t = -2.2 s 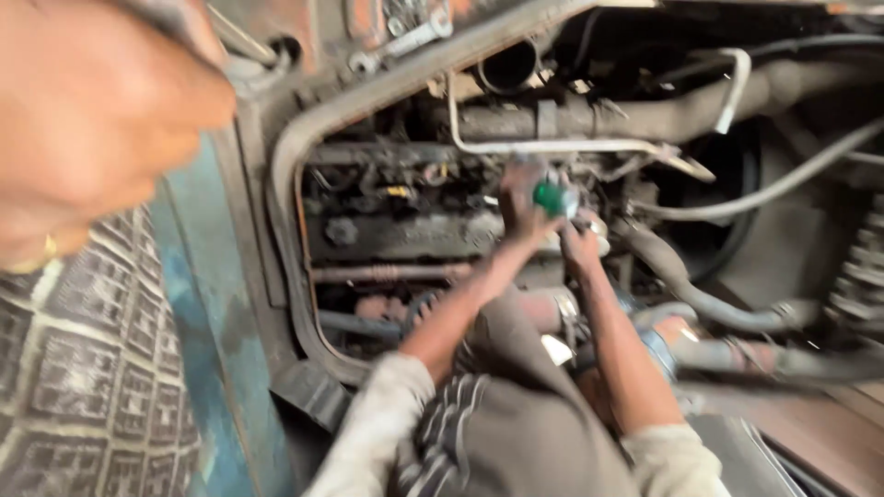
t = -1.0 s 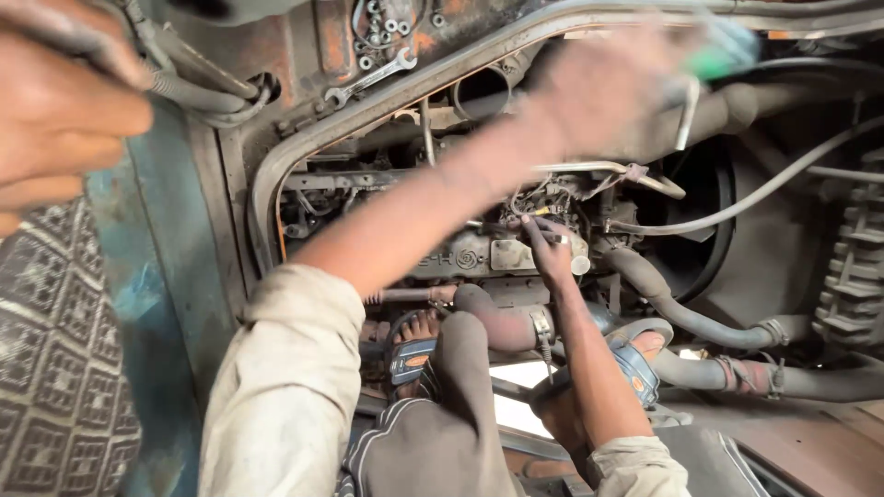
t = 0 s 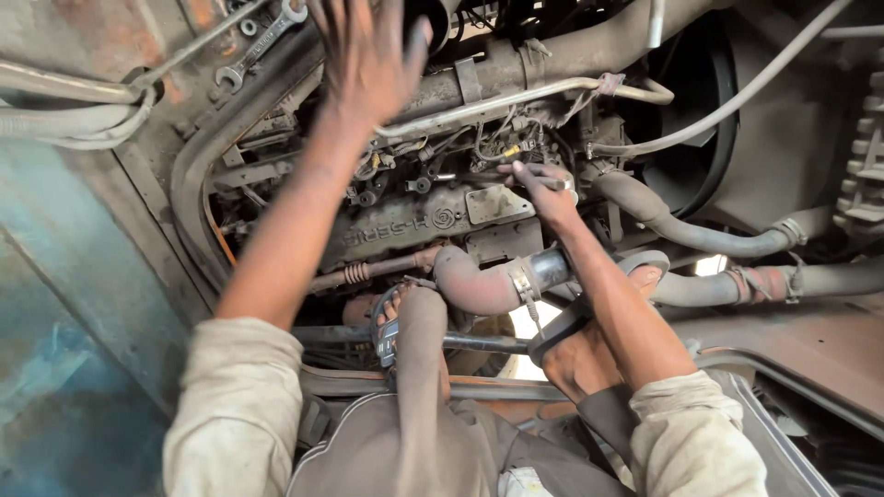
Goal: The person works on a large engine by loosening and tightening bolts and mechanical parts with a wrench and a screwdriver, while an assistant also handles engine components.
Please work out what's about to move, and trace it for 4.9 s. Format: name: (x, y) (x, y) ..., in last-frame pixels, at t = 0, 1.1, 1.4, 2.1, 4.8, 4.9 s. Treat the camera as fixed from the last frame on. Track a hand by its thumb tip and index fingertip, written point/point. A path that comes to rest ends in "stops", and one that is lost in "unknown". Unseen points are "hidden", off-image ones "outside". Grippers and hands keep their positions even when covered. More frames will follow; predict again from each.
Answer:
L-shaped socket wrench: (514, 178) (517, 178) (518, 176) (518, 178) (224, 14) (224, 14)
right hand: (515, 165)/(504, 177) (534, 162)/(523, 173) stops

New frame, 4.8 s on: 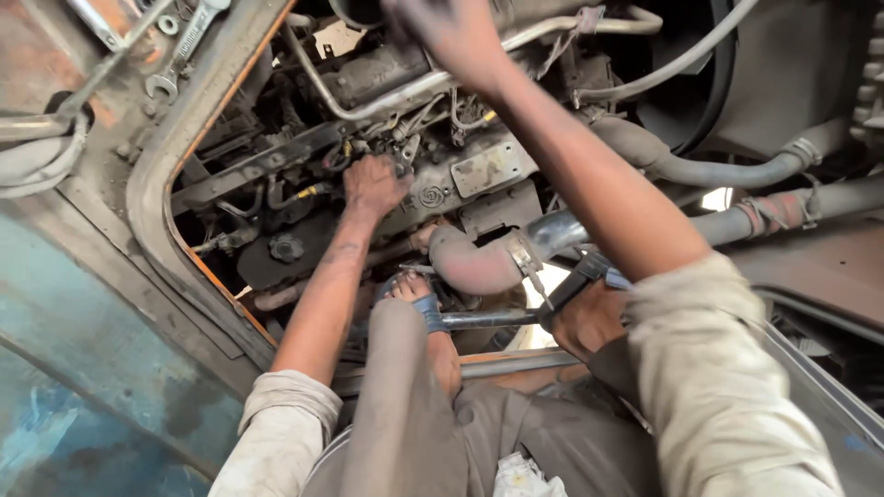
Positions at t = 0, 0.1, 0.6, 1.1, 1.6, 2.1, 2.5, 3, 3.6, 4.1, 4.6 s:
fuel injector with clamp: (402, 164) (401, 161) (403, 164) (407, 168) (404, 166) (404, 168) (412, 171) (417, 180) (411, 168) (383, 144) (375, 151)
left hand: (411, 178)/(388, 174) (411, 177)/(388, 175) (415, 175)/(389, 174) (415, 175)/(389, 180) (413, 177)/(388, 181) (413, 179)/(387, 185) (416, 184)/(400, 180) (414, 188)/(412, 187) (417, 194)/(408, 178) (394, 173)/(383, 162) (382, 171)/(368, 161)

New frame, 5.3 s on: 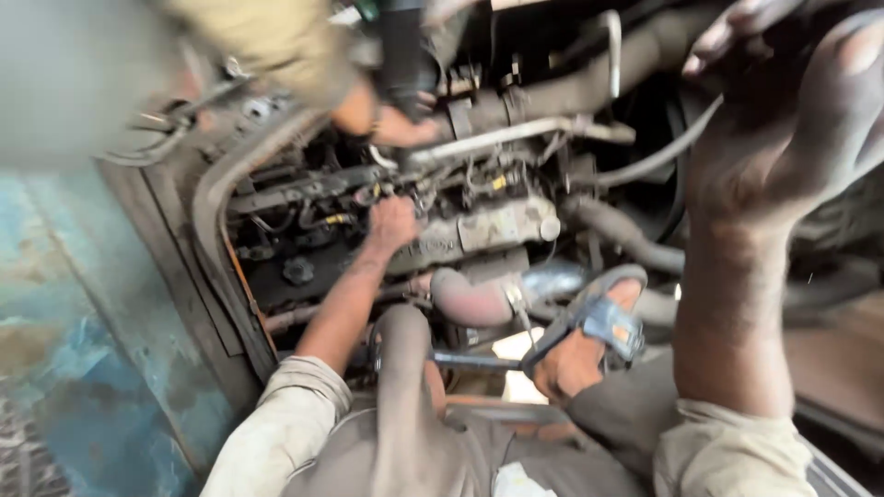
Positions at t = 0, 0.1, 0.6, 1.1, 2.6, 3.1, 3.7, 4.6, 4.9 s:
fuel injector with clamp: (417, 208) (420, 210) (423, 223) (424, 222) (431, 225) (430, 226) hidden hidden (425, 231)
left hand: (423, 222)/(409, 215) (426, 220)/(410, 213) (427, 235)/(412, 226) (428, 235)/(410, 229) (438, 233)/(423, 229) (436, 235)/(422, 231) (440, 228)/(428, 224) (424, 233)/(416, 230) (429, 242)/(410, 241)
right hand: (871, 50)/(822, 27) (849, 75)/(811, 55) (730, 161)/(714, 156) (731, 170)/(714, 166) (725, 170)/(706, 169) (709, 172)/(691, 174) (705, 175)/(686, 177) stops

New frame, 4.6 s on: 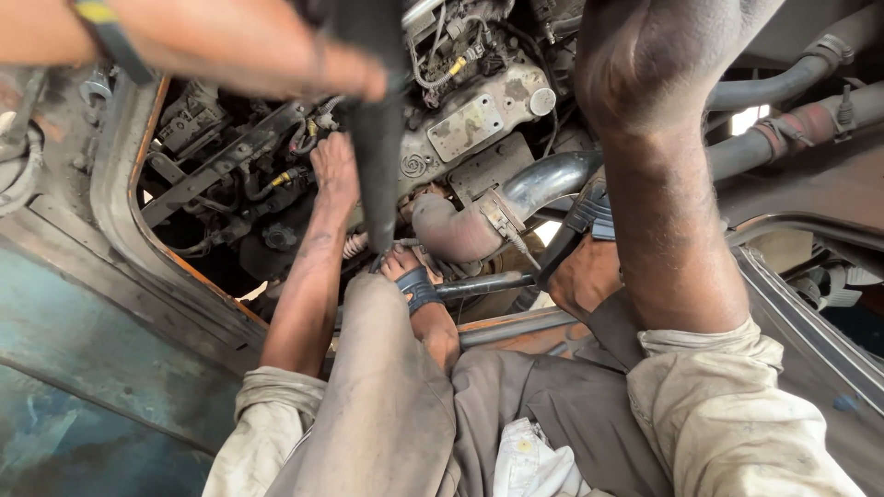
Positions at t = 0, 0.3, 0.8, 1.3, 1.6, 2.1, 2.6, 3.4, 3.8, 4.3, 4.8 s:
fuel injector with clamp: hidden (368, 145) (316, 194) (249, 274) (203, 312) (119, 375) (66, 430) (103, 341) hidden hidden hidden
left hand: (369, 147)/(360, 146) (378, 157)/(356, 163) (319, 206)/(299, 206) (209, 341)/(235, 342) (150, 401)/(197, 397) (153, 402)/(199, 398) (125, 426)/(174, 409) (130, 397)/(178, 375) (124, 327)/(148, 317) (24, 317)/(42, 286) (120, 141)/outside
right hand: outside outside outside (169, 121)/(187, 99) (108, 160)/(129, 170) (38, 443)/outside outside outside (230, 161)/(246, 124) (390, 74)/(420, 100) (463, 37)/(476, 20)

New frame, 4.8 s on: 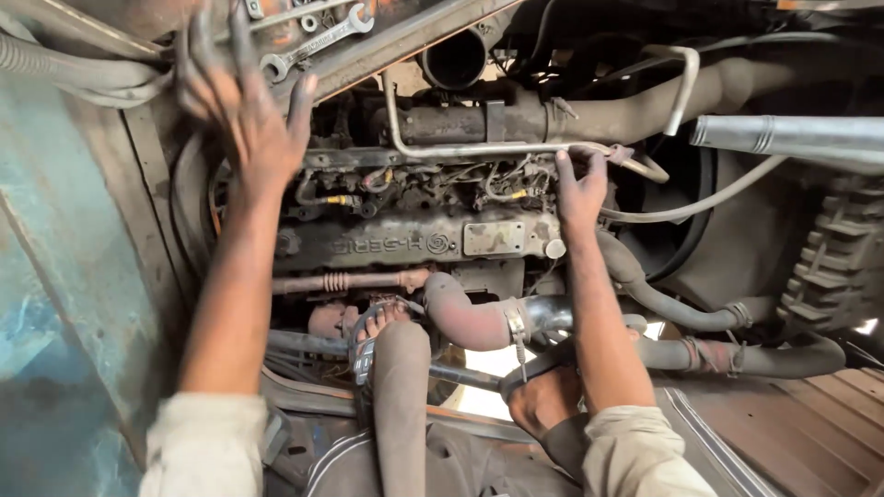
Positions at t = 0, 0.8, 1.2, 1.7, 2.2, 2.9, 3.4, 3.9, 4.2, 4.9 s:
small dirty rag: (619, 155) (631, 116) (588, 201) (460, 323) (401, 289) (400, 287) (400, 290) (396, 289) (398, 288) (406, 292)
left hand: (306, 86)/(229, 23) (308, 70)/(222, 18) (296, 98)/(220, 47) (462, 311)/(461, 275) (390, 293)/(389, 282) (383, 294)/(382, 287) stops
right hand: (560, 154)/(570, 148) (604, 126)/(620, 125) (607, 174)/(594, 186) (455, 300)/(455, 294) (377, 209)/(378, 210) (377, 206)/(375, 212) (378, 216)/(398, 207) (364, 220)/(405, 198) (376, 219)/(414, 204) (398, 216)/(398, 227)

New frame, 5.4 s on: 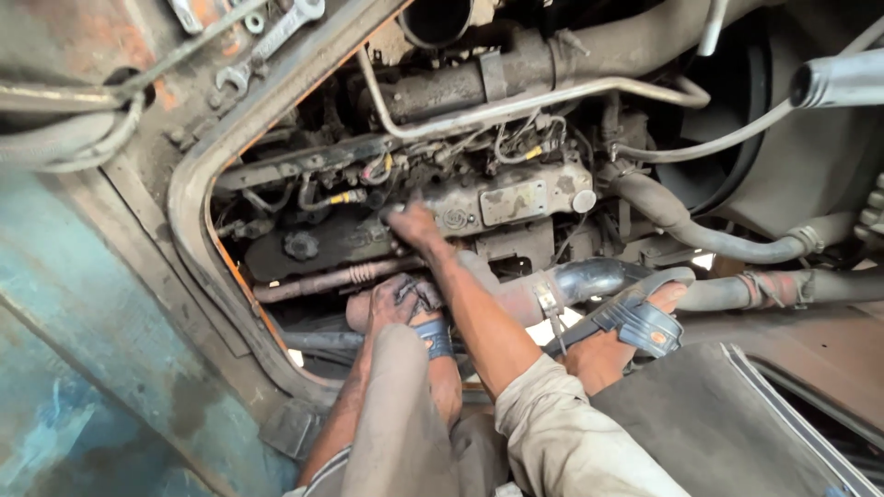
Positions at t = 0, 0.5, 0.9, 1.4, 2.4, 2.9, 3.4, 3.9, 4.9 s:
small dirty rag: (423, 291) (431, 296) (428, 298) (387, 242) (386, 244) (389, 256) (408, 248) stops
left hand: (409, 295)/(407, 290) (409, 293)/(407, 289) (412, 289)/(410, 285) (365, 242)/(367, 230) (391, 249)/(386, 236) (386, 254)/(386, 247) (406, 259)/(391, 236) (407, 245)/(402, 241) (407, 245)/(403, 241)
right hand: (385, 211)/(413, 196) (418, 203)/(432, 207) (466, 188)/(477, 186) (410, 249)/(408, 250) (404, 252)/(397, 230) (404, 263)/(400, 251) (425, 244)/(419, 241) (413, 238)/(409, 226) (417, 247)/(410, 241)

